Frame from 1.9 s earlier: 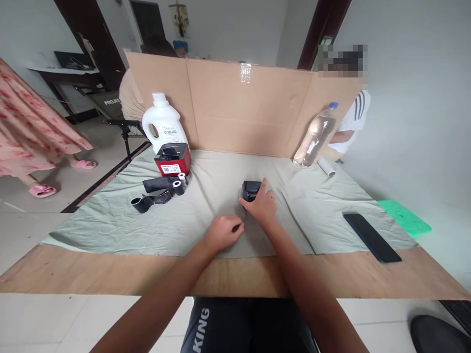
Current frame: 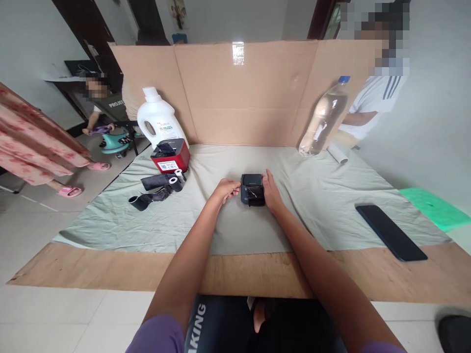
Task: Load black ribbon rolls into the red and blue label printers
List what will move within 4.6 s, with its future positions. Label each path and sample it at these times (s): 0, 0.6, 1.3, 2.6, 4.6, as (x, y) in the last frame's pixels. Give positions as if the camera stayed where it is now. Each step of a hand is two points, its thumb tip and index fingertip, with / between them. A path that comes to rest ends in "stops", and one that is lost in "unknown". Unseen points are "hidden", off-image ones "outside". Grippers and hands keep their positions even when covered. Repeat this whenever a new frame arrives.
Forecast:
left hand: (242, 187)/(238, 187) (242, 187)/(238, 187) (242, 187)/(238, 187) (237, 193)/(243, 190) (246, 168)/(251, 165)

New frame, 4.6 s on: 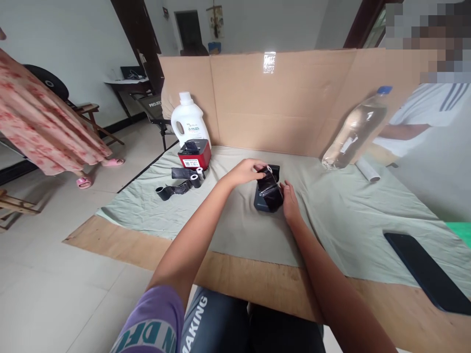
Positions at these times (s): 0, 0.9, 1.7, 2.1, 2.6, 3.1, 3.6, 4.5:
black ribbon roll with short tail: (163, 193) (163, 193) (163, 193) (163, 193) (167, 190) (242, 183) (263, 188) (266, 186)
black ribbon roll with white core and long tail: (268, 182) (170, 190) (192, 199) stops
left hand: (264, 175)/(269, 172) (177, 192)/(172, 189) (199, 202)/(198, 196) (166, 196)/(152, 188) (164, 194)/(159, 189) (240, 179)/(238, 173) (251, 189)/(247, 181) (194, 204)/(192, 199)
right hand: (287, 185)/(283, 179) (288, 183)/(284, 180) (288, 183)/(283, 180) (287, 183)/(283, 181) (286, 183)/(283, 181) (265, 177)/(260, 174) (268, 186)/(264, 185) (274, 185)/(269, 183)

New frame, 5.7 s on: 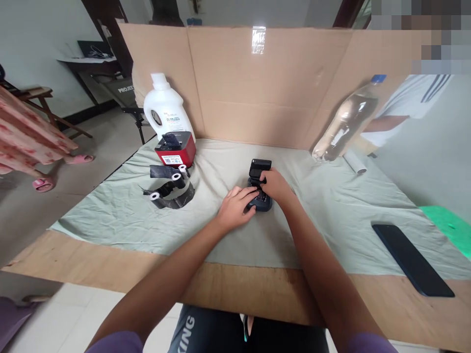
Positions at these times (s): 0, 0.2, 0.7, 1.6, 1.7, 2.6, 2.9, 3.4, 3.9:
left hand: (253, 207)/(259, 193) (254, 207)/(259, 194) (254, 207)/(260, 196) (255, 208)/(259, 202) (255, 208)/(259, 202) (253, 205)/(252, 184) stops

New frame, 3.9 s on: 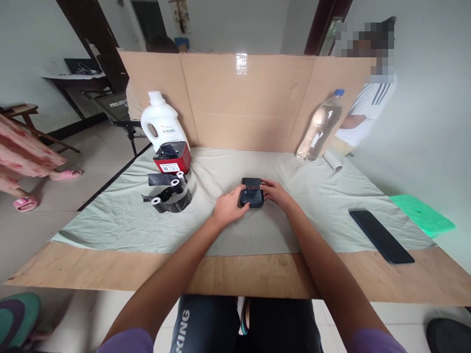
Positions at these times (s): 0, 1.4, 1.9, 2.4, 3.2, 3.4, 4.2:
blue label printer: (252, 193) (250, 194) (251, 193) (252, 191) (247, 190) (246, 189) (325, 170)
left hand: (247, 204)/(245, 187) (247, 204)/(244, 186) (247, 204)/(244, 186) (245, 205)/(246, 183) (242, 208)/(249, 187) (244, 208)/(246, 182) (251, 215)/(253, 201)
right hand: (259, 187)/(257, 180) (259, 187)/(258, 180) (261, 186)/(260, 181) (248, 198)/(261, 185) (240, 199)/(255, 186) (239, 199)/(253, 184) (317, 174)/(332, 169)

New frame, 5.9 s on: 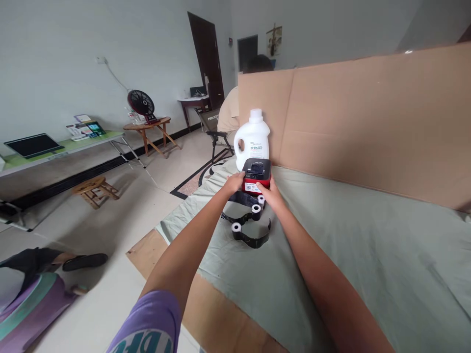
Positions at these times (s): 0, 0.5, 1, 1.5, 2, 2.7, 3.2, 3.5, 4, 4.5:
red and black label printer: (257, 176) (298, 169) (360, 248) (353, 249) (353, 249) (352, 249) (354, 252) stops
left hand: (243, 172)/(247, 176) (282, 168)/(284, 153) (357, 260)/(342, 225) (353, 262)/(338, 229) (355, 265)/(344, 235) (342, 265)/(338, 236) (348, 271)/(344, 248) (346, 269)/(346, 255) stops
right hand: (255, 183)/(264, 171) (304, 189)/(327, 168) (380, 291)/(416, 269) (370, 291)/(400, 267) (367, 290)/(403, 269) (364, 289)/(419, 270) (375, 294)/(408, 277) (375, 294)/(407, 278) (368, 296)/(422, 279) (373, 299)/(408, 283)

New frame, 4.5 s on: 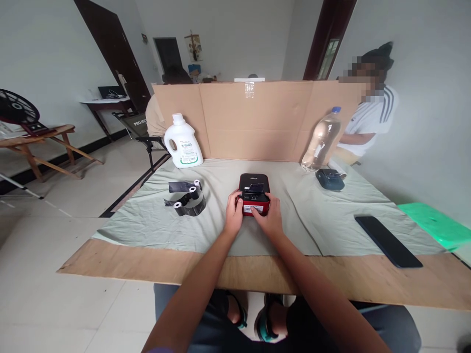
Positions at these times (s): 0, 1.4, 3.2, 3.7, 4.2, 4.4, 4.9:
red and black label printer: (254, 194) (254, 194) (248, 180) (246, 186) (249, 187) (249, 190) (254, 195)
black ribbon roll with white core and long tail: (180, 208) (180, 208) (180, 208) (180, 208) (183, 209) (184, 210) (230, 176)
black ribbon roll with white core: hidden hidden (200, 158) (202, 171) stops
left hand: (239, 199)/(242, 193) (236, 195)/(241, 197) (240, 195)/(243, 193) (231, 192)/(239, 187) (239, 195)/(241, 188) stops
right hand: (254, 208)/(265, 194) (254, 208)/(264, 193) (199, 156)/(204, 156) (200, 175)/(207, 165) (173, 203)/(172, 200) (178, 210)/(176, 209) (232, 172)/(228, 171)

